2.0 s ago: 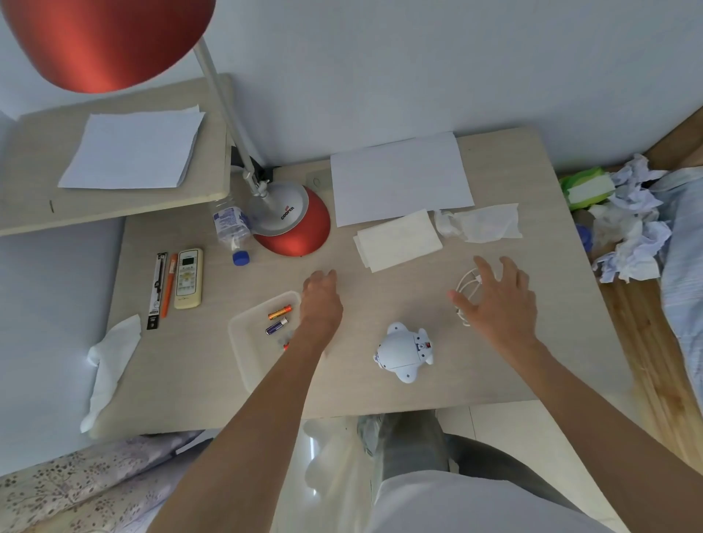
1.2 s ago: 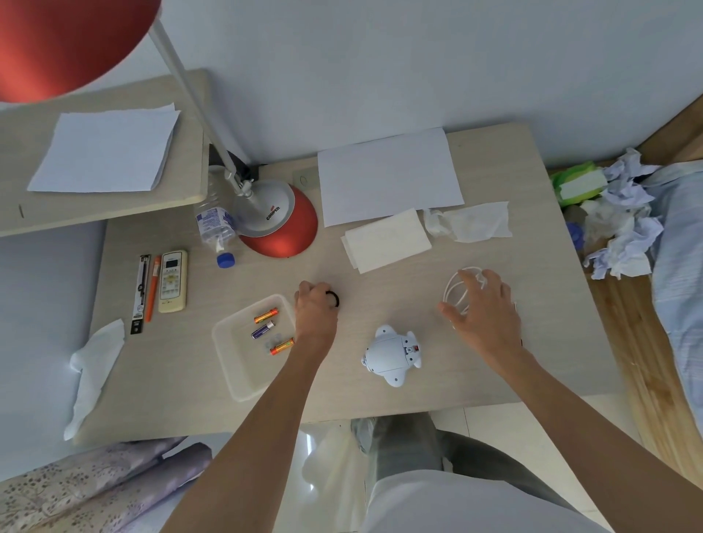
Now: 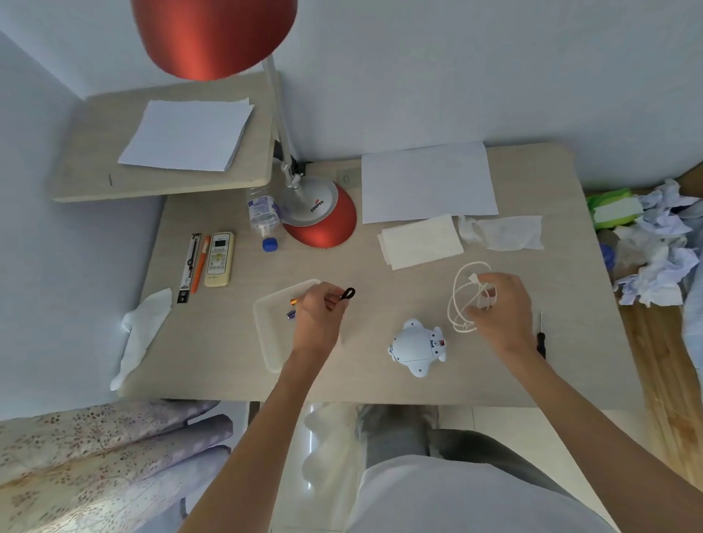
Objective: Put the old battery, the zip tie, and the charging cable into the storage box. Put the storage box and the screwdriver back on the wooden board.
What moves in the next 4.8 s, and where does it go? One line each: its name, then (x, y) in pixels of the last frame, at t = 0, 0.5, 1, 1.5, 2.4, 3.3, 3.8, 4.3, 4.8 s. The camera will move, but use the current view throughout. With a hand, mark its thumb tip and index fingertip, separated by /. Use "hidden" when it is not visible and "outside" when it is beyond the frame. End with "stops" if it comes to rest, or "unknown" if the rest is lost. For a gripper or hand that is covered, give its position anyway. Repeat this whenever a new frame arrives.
black ring-shaped tie: (347, 293) (280, 311) (292, 327) (288, 332) (288, 332) (296, 328) (353, 304) (460, 300) (584, 482)
coiled white charging cable: (470, 297) (328, 309) (306, 320) (313, 323) (313, 323) (318, 306) (394, 279) (521, 305) (634, 520)
translucent plastic storage box: (294, 324) (294, 324) (294, 324) (294, 324) (296, 323) (307, 316) (380, 295) (512, 315) outside
small black-handled screwdriver: (540, 339) (540, 339) (540, 339) (540, 339) (540, 338) (534, 331) (547, 314) outside outside
left hand: (341, 303)/(343, 298) (277, 320)/(276, 314) (278, 326)/(284, 327) (271, 328)/(256, 305) (275, 348)/(271, 314) (283, 346)/(276, 302) (335, 324)/(335, 256) (416, 304)/(481, 240) (521, 442)/(678, 470)
right hand: (468, 313)/(475, 280) (333, 321)/(327, 286) (303, 328)/(306, 300) (319, 323)/(327, 295) (534, 345)/(547, 338) (529, 336)/(526, 334) (548, 308)/(539, 292) outside outside

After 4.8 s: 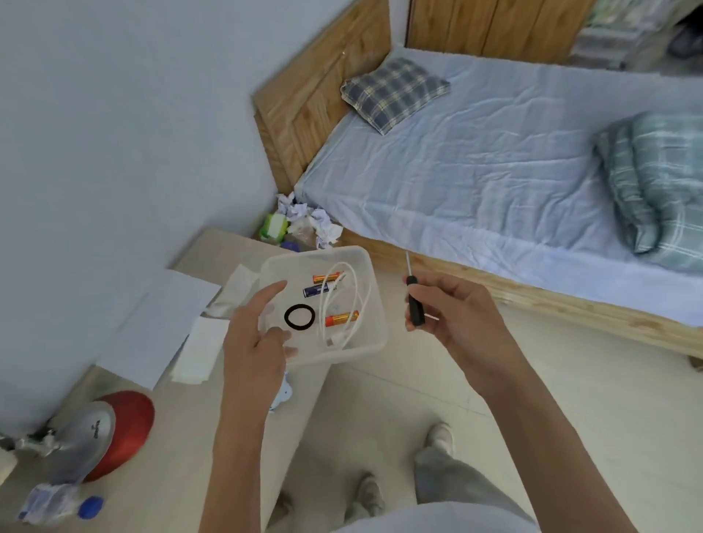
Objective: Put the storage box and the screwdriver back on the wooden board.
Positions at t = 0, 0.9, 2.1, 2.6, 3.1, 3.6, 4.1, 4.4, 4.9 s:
black ring-shaped tie: (300, 316) outside outside outside outside outside outside outside outside
coiled white charging cable: (341, 306) outside outside outside outside outside outside outside outside
translucent plastic storage box: (322, 307) outside outside outside outside outside outside outside outside
small black-handled screwdriver: (414, 296) outside outside outside outside outside outside outside outside
left hand: (277, 335)/(288, 281) outside outside outside outside outside outside outside outside
right hand: (414, 291)/(404, 287) outside outside outside outside outside outside outside outside

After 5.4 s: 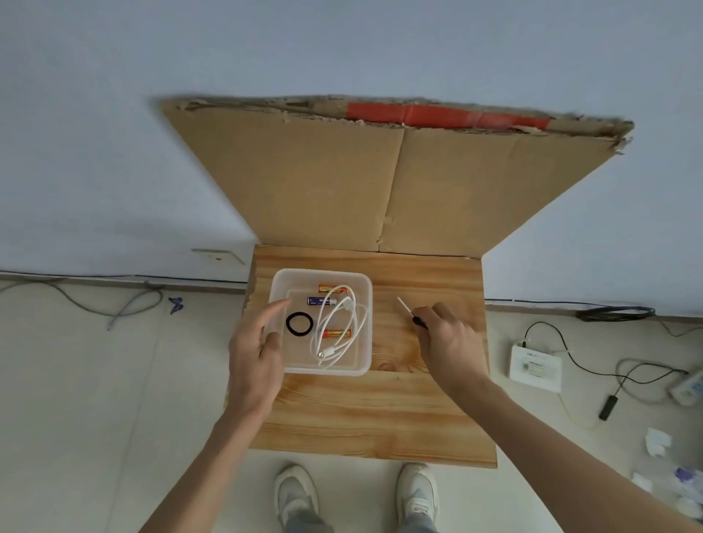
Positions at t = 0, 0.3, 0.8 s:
left hand: (272, 336)/(287, 300) (282, 341)/(294, 307) (293, 343)/(287, 306)

